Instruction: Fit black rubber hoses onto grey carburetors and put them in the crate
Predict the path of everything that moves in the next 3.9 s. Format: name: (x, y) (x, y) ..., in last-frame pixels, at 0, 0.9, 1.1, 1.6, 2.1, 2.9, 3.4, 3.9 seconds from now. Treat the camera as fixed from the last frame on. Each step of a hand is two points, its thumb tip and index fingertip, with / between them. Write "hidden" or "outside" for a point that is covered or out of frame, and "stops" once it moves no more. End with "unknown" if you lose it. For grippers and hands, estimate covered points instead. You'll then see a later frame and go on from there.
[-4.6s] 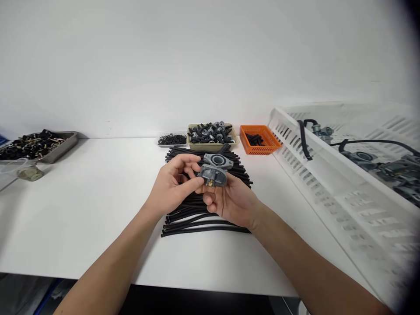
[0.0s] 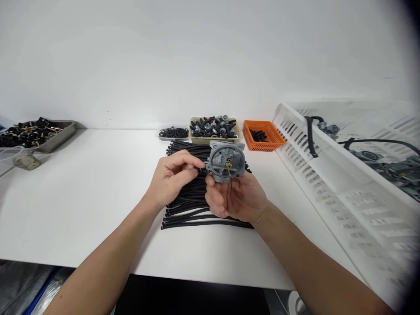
grey carburetor with short black hose: (226, 162) (230, 158) (230, 158) (230, 158) (224, 158) (214, 161) (211, 163) (211, 163)
left hand: (197, 170)/(205, 168) (196, 171)/(203, 168) (197, 172)/(204, 172) (200, 166)/(184, 182) (201, 164)/(196, 169) (214, 175)/(200, 149) (210, 176)/(204, 150) (211, 176)/(205, 150)
right hand: (226, 166)/(211, 185) (225, 162)/(213, 180) (224, 162)/(213, 181) (224, 161)/(213, 180) (222, 159)/(208, 177) (214, 163)/(203, 182) (212, 164)/(199, 183) (211, 164)/(200, 183)

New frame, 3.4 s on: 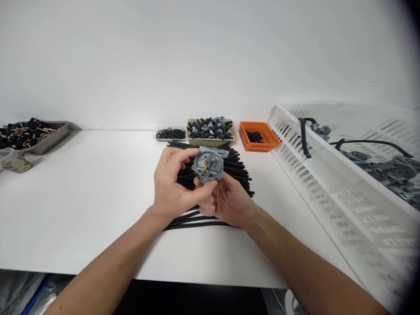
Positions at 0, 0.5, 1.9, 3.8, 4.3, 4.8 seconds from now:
grey carburetor with short black hose: (209, 164) (207, 165) (214, 158) (193, 163) (197, 164) (246, 140)
right hand: (209, 165)/(197, 185) (208, 165)/(197, 184) (219, 161)/(215, 177) (208, 183)/(206, 156) (213, 187)/(209, 157) (249, 140)/(252, 136)

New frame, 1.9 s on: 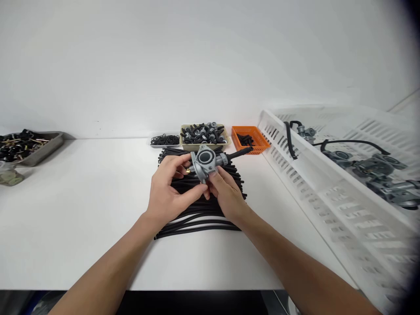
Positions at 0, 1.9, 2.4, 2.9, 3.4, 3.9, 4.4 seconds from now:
grey carburetor with short black hose: (207, 163) (197, 168) (202, 168) (245, 142) (255, 153) (255, 165) (251, 165)
right hand: (209, 167)/(207, 181) (198, 188)/(197, 162) (203, 192)/(200, 163) (237, 146)/(241, 141) (247, 153)/(249, 152) (247, 164)/(252, 165) (246, 162)/(257, 168)

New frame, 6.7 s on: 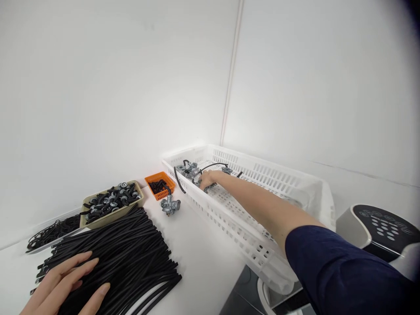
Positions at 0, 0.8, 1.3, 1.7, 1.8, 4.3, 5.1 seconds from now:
pair of grey carburetors with black hoses: (199, 179) (205, 176) (204, 232) (183, 232) (180, 231) (186, 222) (186, 222)
grey carburetor with short black hose: (234, 187) (234, 187) (234, 187) (234, 187) (234, 187) (231, 185) (239, 171)
right hand: (199, 188)/(200, 182) (209, 186)/(211, 180) (213, 251)/(208, 236) (185, 248)/(190, 235) (182, 246)/(188, 233) (241, 194)/(227, 181) (235, 180)/(230, 169)

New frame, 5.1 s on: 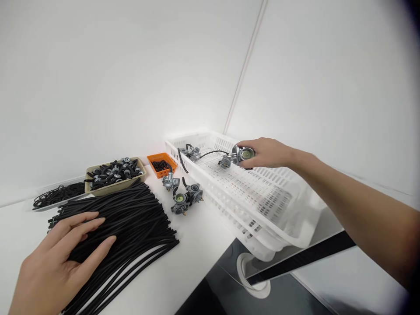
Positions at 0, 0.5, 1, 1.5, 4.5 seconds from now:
grey carburetor with short black hose: (243, 156) (200, 227) (193, 221) (190, 220) (197, 215)
grey carburetor with short black hose: (225, 162) (225, 162) (225, 162) (225, 162) (250, 160)
right hand: (239, 164)/(235, 154) (206, 237)/(202, 220) (198, 230)/(198, 213) (195, 229)/(197, 214) (257, 158)/(251, 158)

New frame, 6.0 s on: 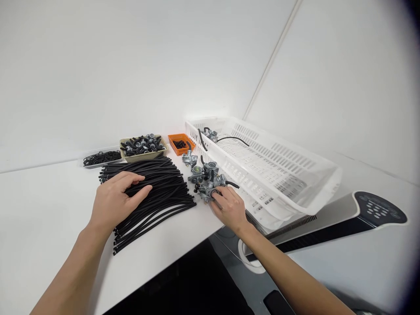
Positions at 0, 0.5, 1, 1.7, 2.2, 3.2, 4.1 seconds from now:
pair of grey carburetors with black hoses: (202, 172) (202, 172) (197, 164) (196, 162) (196, 162) (196, 162) hidden
grey carburetor with short black hose: (216, 181) (216, 181) (210, 171) (207, 170) (207, 170) (207, 170) hidden
grey carburetor with short black hose: (207, 190) (206, 184) (195, 176) (195, 178) (194, 174) (194, 174) hidden
left hand: (148, 184)/(143, 180) (150, 185)/(145, 181) (150, 185)/(144, 181) (150, 186)/(144, 183) (150, 186)/(144, 183) (151, 187)/(147, 185) (154, 188)/(151, 190)
right hand: (214, 197)/(210, 198) (213, 189)/(209, 191) (203, 184)/(199, 185) (200, 190)/(209, 191) (201, 186)/(204, 187) (204, 193)/(205, 193) (166, 166)/(166, 170)

